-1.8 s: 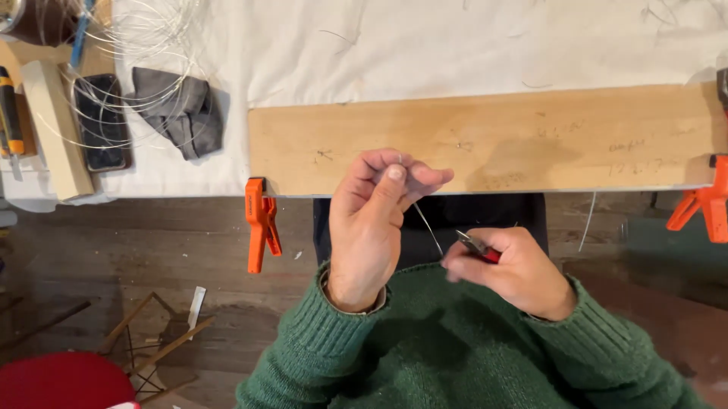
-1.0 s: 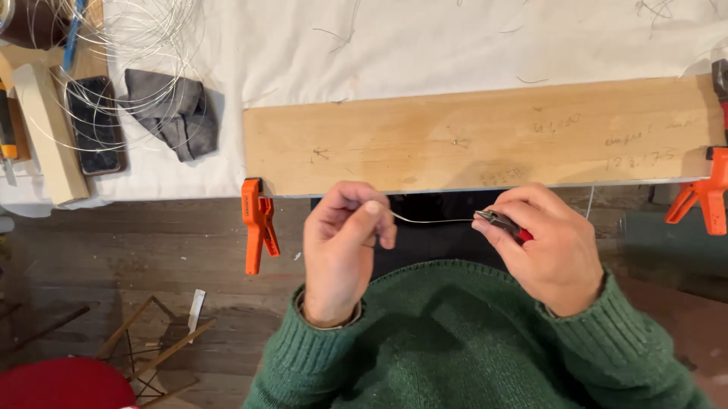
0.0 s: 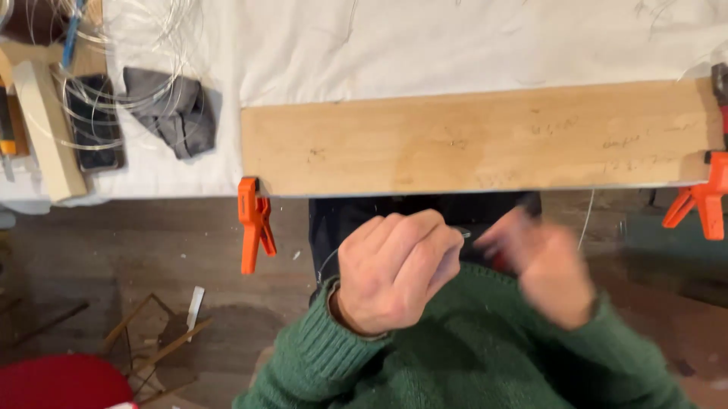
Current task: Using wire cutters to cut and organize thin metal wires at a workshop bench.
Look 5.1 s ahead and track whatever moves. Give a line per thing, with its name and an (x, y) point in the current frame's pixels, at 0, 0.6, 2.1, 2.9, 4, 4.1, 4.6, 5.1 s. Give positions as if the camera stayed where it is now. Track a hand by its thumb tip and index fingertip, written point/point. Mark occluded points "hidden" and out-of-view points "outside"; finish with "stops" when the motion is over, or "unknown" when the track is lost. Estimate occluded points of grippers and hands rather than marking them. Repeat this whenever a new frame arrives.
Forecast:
small red-handled pliers: (498, 257) (498, 251) (506, 248) (517, 200) (492, 242) (489, 247) (484, 235) (480, 242)
length of thin silver wire: (387, 236) (447, 245) (473, 248) (463, 169) (338, 227) (349, 231) (368, 233) (392, 204)
left hand: (450, 237)/(449, 225) (463, 255)/(460, 245) (469, 273)/(474, 239) (426, 294)/(419, 298) (465, 233)/(465, 230) (478, 252)/(469, 218) (443, 233)/(453, 226) (453, 241)/(450, 227)
right hand: (513, 229)/(495, 243) (474, 256)/(464, 230) (485, 252)/(491, 243) (498, 198)/(497, 219) (470, 255)/(455, 263) (472, 257)/(454, 279) (474, 246)/(490, 235) (469, 245)/(476, 250)

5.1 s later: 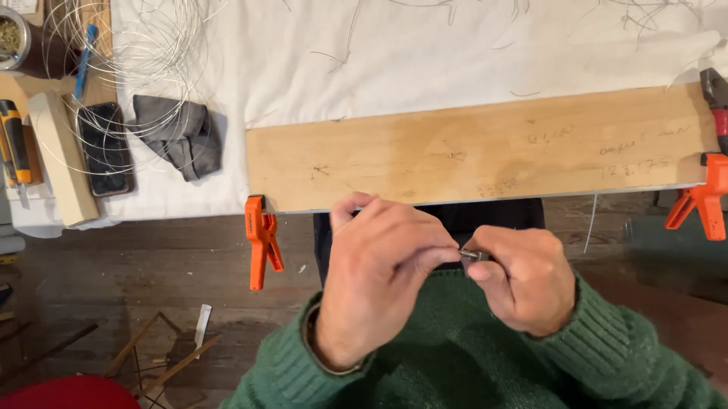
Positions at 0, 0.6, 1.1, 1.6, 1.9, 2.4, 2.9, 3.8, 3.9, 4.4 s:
small red-handled pliers: (479, 257) (480, 266) (467, 263) (479, 273) (482, 280) (476, 281) (484, 280) (465, 264) (472, 268) (524, 248)
length of thin silver wire: (392, 222) (380, 260) (363, 262) (399, 259) (363, 267) (344, 268) (387, 268) (345, 249) (345, 255) (382, 240)
left hand: (452, 257)/(449, 244) (447, 265)/(445, 260) (443, 259)/(441, 252) (446, 269)/(444, 263) (442, 273)/(451, 261) (434, 263)/(445, 245) (424, 282)/(448, 257) (429, 254)/(438, 228) (434, 258)/(433, 227) (432, 252)/(438, 210)
right hand: (469, 260)/(475, 264) (474, 271)/(481, 282) (477, 273)/(466, 303) (475, 274)/(482, 289) (477, 281)/(477, 292) (498, 274)/(468, 320) (483, 287)/(484, 302) (488, 265)/(464, 311) (488, 267)/(472, 302) (499, 251)/(482, 246)

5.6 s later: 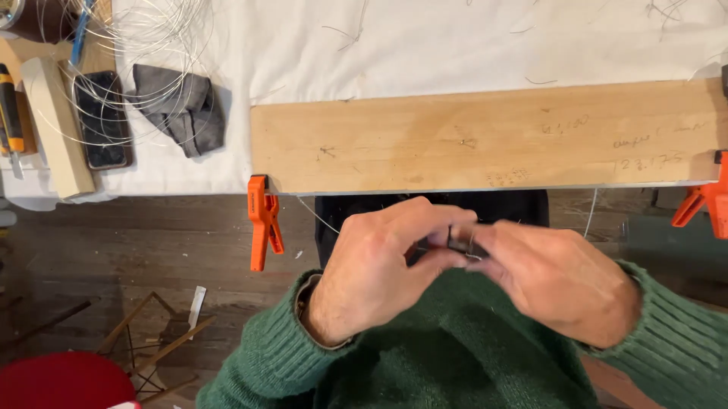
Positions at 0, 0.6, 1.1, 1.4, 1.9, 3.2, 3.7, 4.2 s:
small red-handled pliers: (469, 243) (521, 217) (562, 201) (550, 205) (494, 247) (598, 168) (626, 171) (627, 176)
length of thin silver wire: (370, 243) (456, 223) (422, 212) (404, 227) (403, 226) (457, 187) (482, 188) (486, 193)
left hand: (459, 263)/(467, 222) (434, 229)/(436, 229) (414, 238)/(403, 199) (467, 225)/(469, 212) (466, 231)/(460, 219) (393, 203)/(394, 203) (387, 205)/(385, 204) (389, 216)/(384, 212)
right hand: (475, 267)/(470, 235) (486, 221)/(492, 226) (517, 203)/(523, 205) (521, 209)/(504, 212) (473, 256)/(470, 264) (572, 185)/(557, 213) (609, 180)/(584, 209) (613, 180)/(588, 210)

